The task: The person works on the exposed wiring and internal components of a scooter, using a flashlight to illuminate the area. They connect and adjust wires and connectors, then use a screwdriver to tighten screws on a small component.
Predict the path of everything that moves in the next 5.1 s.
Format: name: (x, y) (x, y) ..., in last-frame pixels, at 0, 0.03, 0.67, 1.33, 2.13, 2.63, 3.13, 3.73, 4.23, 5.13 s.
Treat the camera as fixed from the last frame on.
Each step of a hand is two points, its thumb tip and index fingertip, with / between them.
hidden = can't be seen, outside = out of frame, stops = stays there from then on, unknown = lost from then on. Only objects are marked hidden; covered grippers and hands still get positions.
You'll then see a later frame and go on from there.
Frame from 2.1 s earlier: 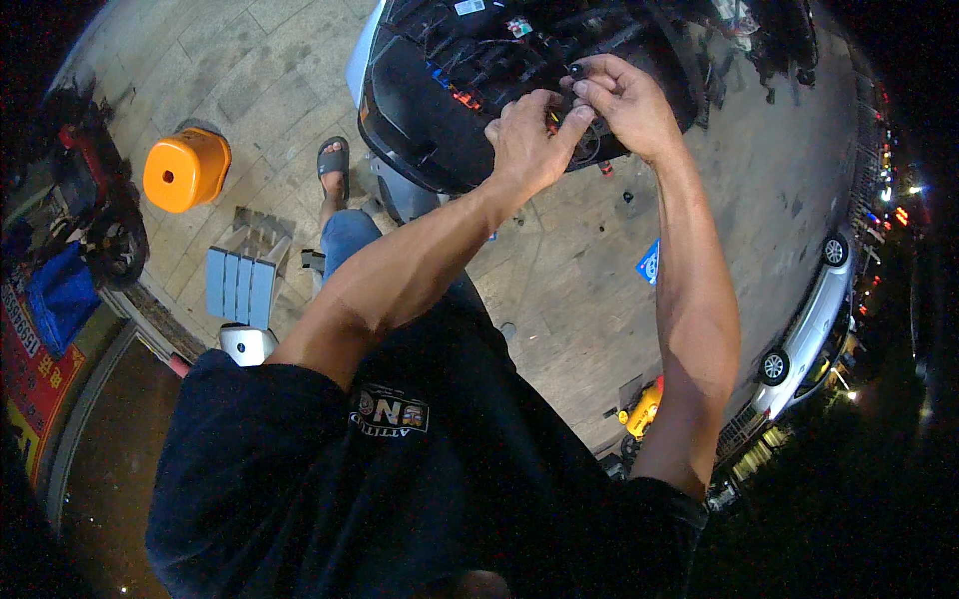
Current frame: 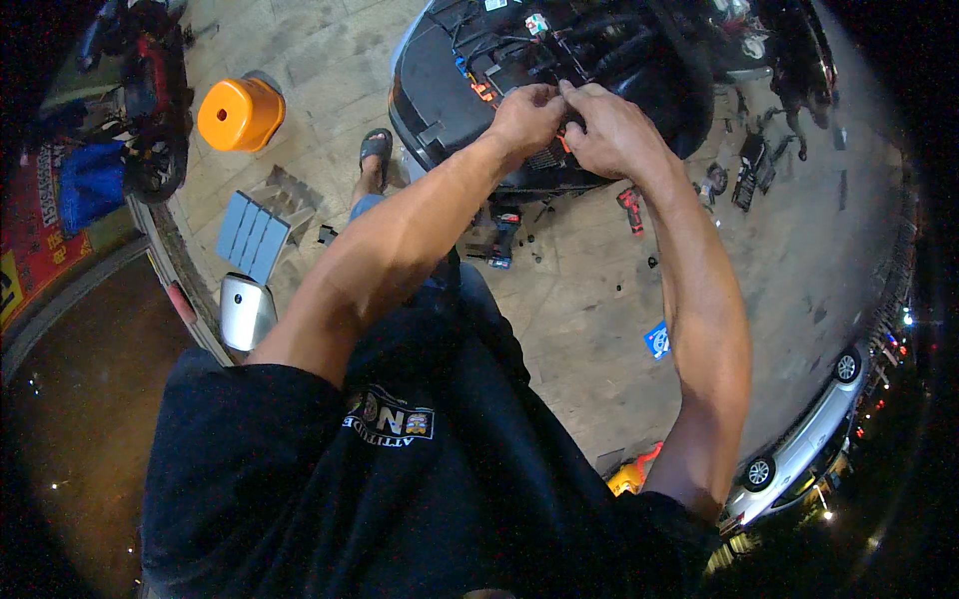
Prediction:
wire connector with yellow lead: (563, 99) (564, 98) (547, 97) (543, 97) (544, 95) (549, 96) (556, 97) (560, 101) (553, 106) (546, 106)
left hand: (566, 96)/(564, 102) (567, 95)/(565, 100) (552, 97)/(556, 104) (549, 101)/(543, 120) (548, 85)/(535, 96) (554, 87)/(539, 96) (559, 91)/(558, 99) (566, 102)/(558, 106) (565, 105)/(547, 96) (566, 125)/(566, 103)
right hand: (576, 124)/(566, 82) (575, 123)/(565, 81) (582, 188)/(574, 164) (559, 184)/(556, 161) (572, 175)/(565, 153) (558, 178)/(552, 157) (573, 142)/(570, 121) (585, 133)/(569, 100) (585, 136)/(564, 94) (568, 153)/(563, 114)

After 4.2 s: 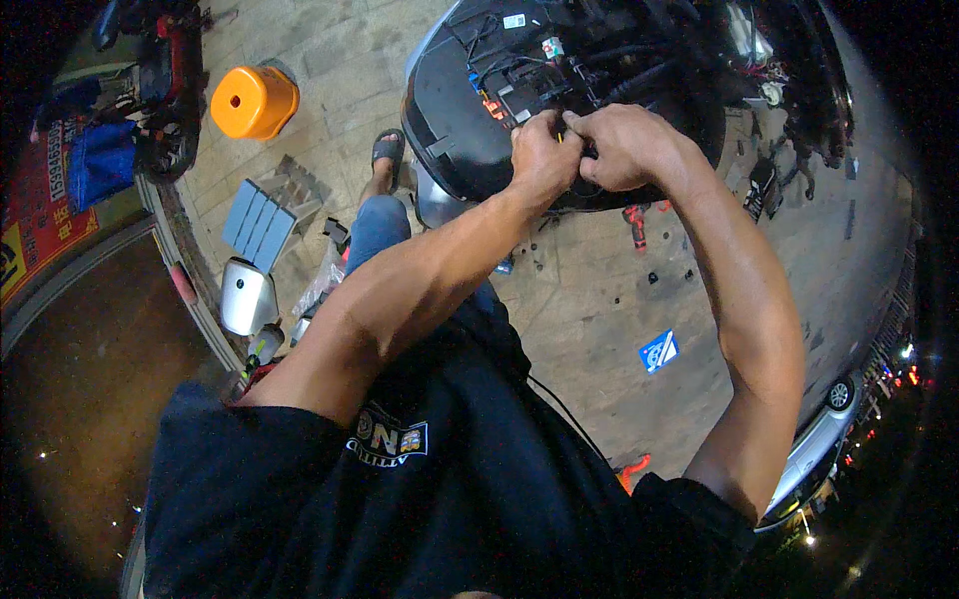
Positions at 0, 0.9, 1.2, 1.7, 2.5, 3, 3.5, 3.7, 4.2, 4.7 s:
wire connector with yellow lead: (563, 129) (556, 128) (555, 126) (554, 127) (555, 131) (557, 132) (556, 126) (559, 116) (557, 106) (557, 92)
left hand: (575, 128)/(559, 116) (574, 149)/(577, 126) (574, 143)/(570, 116) (572, 146)/(568, 116) (570, 142)/(569, 127) (568, 145)/(560, 120) (565, 132)/(558, 106) (564, 129)/(555, 108) (565, 106)/(558, 98) (572, 94)/(561, 88)
right hand: (592, 163)/(575, 117) (574, 178)/(573, 137) (570, 176)/(573, 116) (566, 171)/(570, 132) (567, 167)/(575, 130) (573, 167)/(573, 126) (570, 171)/(577, 122) (552, 226)/(558, 183) (504, 306)/(512, 288) (511, 305)/(519, 287)

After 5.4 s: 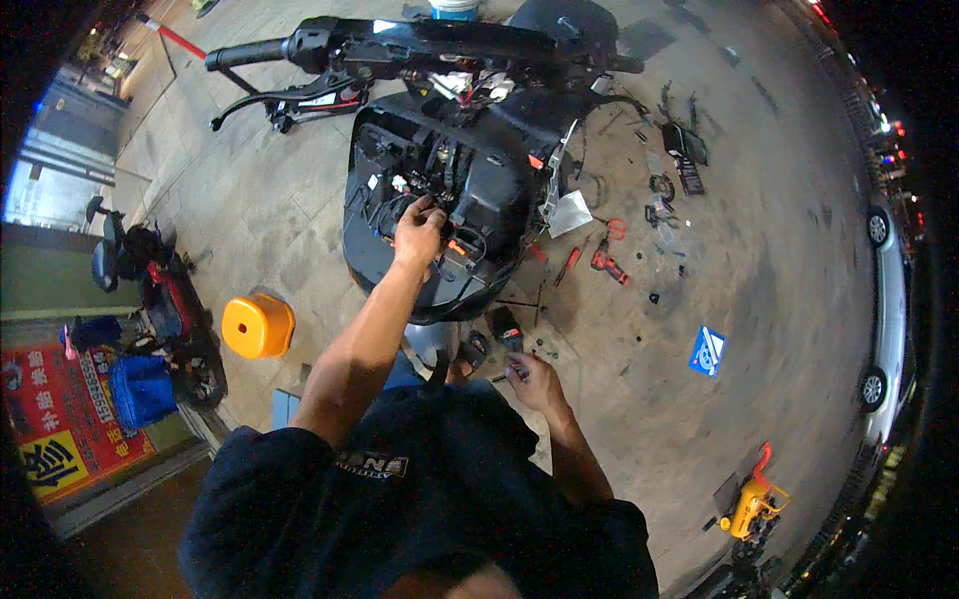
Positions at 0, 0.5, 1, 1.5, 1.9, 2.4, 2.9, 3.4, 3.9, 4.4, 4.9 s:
black scooter handlebar assembly: (447, 48) (447, 48) (421, 48) (369, 30) (355, 9) (415, 56) (394, 77) (461, 51) (418, 73) (437, 66) (470, 64)
left hand: (440, 211)/(430, 198) (646, 199)/(656, 141) (609, 104)/(617, 43) (600, 55)/(595, 46) (593, 50)/(592, 29) (610, 103)/(606, 45) (594, 102)/(599, 54) (661, 206)/(656, 114) (602, 211)/(594, 195) (635, 218)/(618, 200) (657, 197)/(652, 180)
right hand: (508, 369)/(511, 354) (527, 379)/(533, 366) (517, 450)/(519, 446) (516, 476)/(510, 476) (508, 502)/(505, 500) (560, 494)/(554, 491) (713, 282)/(713, 276) (680, 271)/(675, 259) (705, 261)/(699, 253) (695, 274)/(691, 268) (708, 262)/(702, 258)

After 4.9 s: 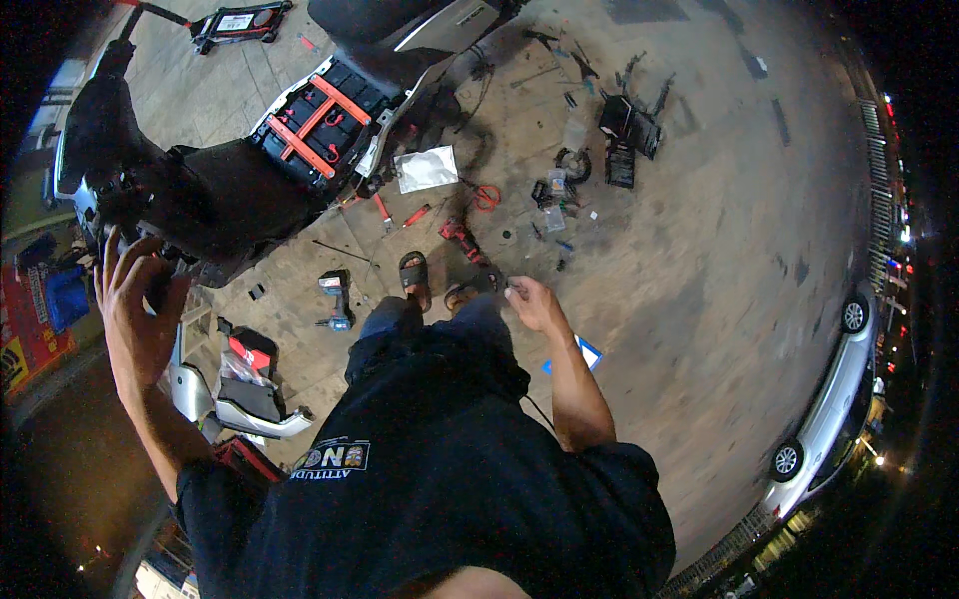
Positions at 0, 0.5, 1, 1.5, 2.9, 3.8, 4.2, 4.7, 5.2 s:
long black cable with connector: hidden hidden hidden hidden (465, 85) (528, 31) (531, 30) (538, 5) (513, 49)
left hand: (169, 277)/(156, 264) (421, 268)/(420, 258) (466, 184)/(463, 182) (473, 153)/(474, 160) (490, 97)/(486, 104) (519, 27)/(523, 26) (506, 38)/(513, 38) (572, 13)/(572, 0) (565, 73)/(568, 69)
right hand: (507, 291)/(512, 280) (570, 318)/(571, 312) (583, 281)/(578, 281) (635, 207)/(631, 209) (550, 59)/(544, 56) (575, 27)/(567, 30) (581, 13)/(576, 9) (581, 11)/(575, 7) (585, 37)/(583, 39)

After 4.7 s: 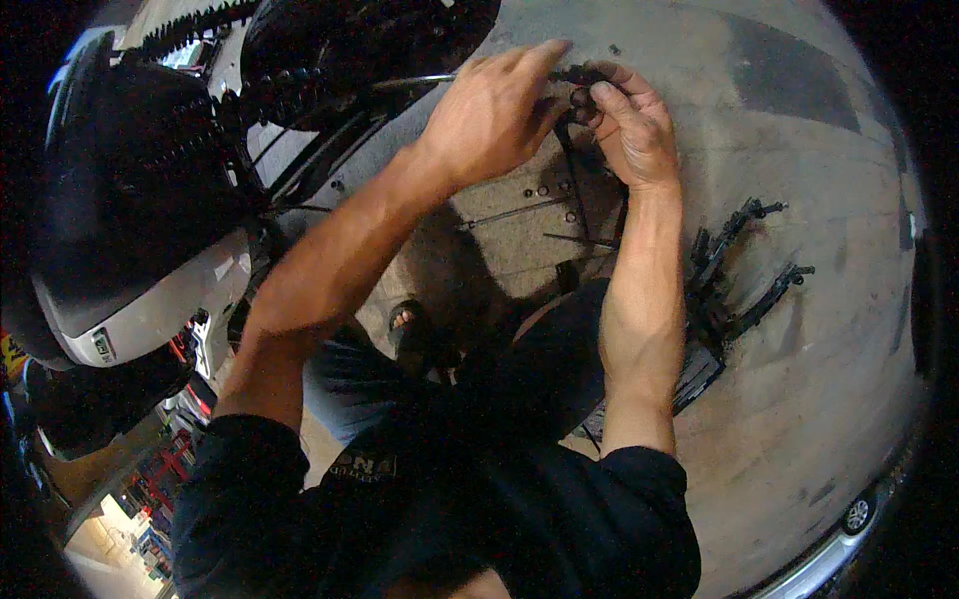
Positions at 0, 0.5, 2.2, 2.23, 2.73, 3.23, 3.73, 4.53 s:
long black cable with connector: (420, 81) (388, 204) (381, 162) (385, 161) (381, 166) (376, 163) (371, 156) (363, 159)
small black plug: hidden hidden hidden hidden (552, 199) (548, 198) (567, 183) (543, 190)
thin dark screwdriver: hidden (621, 145) hidden hidden (575, 129) stops
left hand: (554, 104)/(563, 48) (497, 291)/(515, 276) (519, 210)/(535, 187) (520, 207)/(536, 185) (507, 208)/(519, 190) (507, 208)/(523, 185) (505, 197)/(517, 178) (499, 197)/(509, 172)
right hand: (605, 89)/(591, 69) (636, 149)/(637, 148) (543, 200)/(546, 186) (555, 193)/(557, 179) (553, 203)/(551, 181) (555, 204)/(554, 186) (572, 190)/(571, 176) (545, 193)/(548, 180)

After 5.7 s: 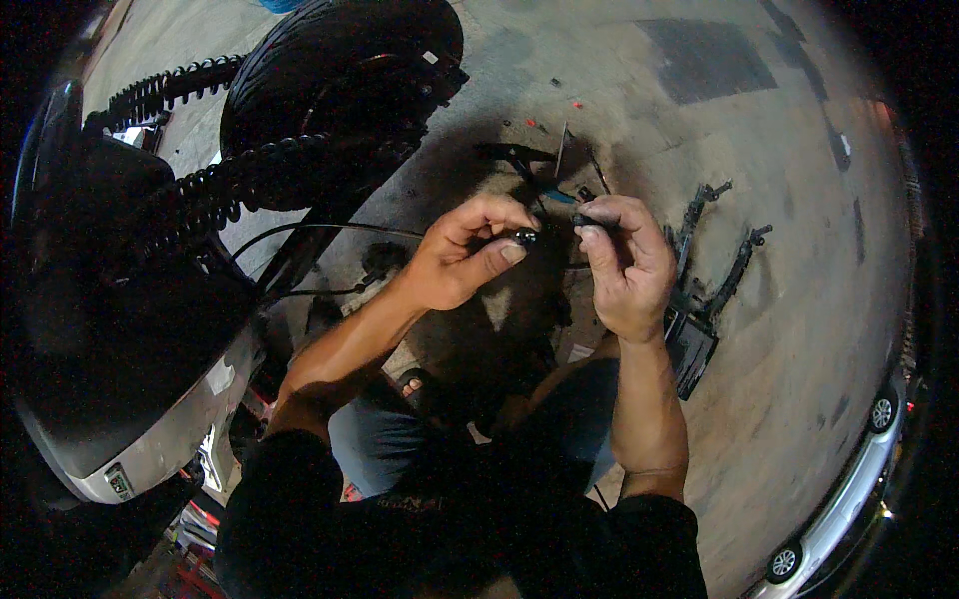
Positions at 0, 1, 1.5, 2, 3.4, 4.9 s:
small black plug: (583, 220) (554, 233) (570, 225) (551, 233) (566, 227) (577, 258)
left hand: (516, 257)/(525, 229) (527, 254)/(535, 232) (524, 249)/(529, 226) (517, 255)/(516, 231) (534, 246)/(547, 222) (556, 270)/(560, 250)
right hand: (587, 229)/(590, 212) (565, 237)/(568, 220) (578, 233)/(582, 213) (563, 243)/(573, 224) (572, 238)/(578, 213) (577, 231)/(577, 220)

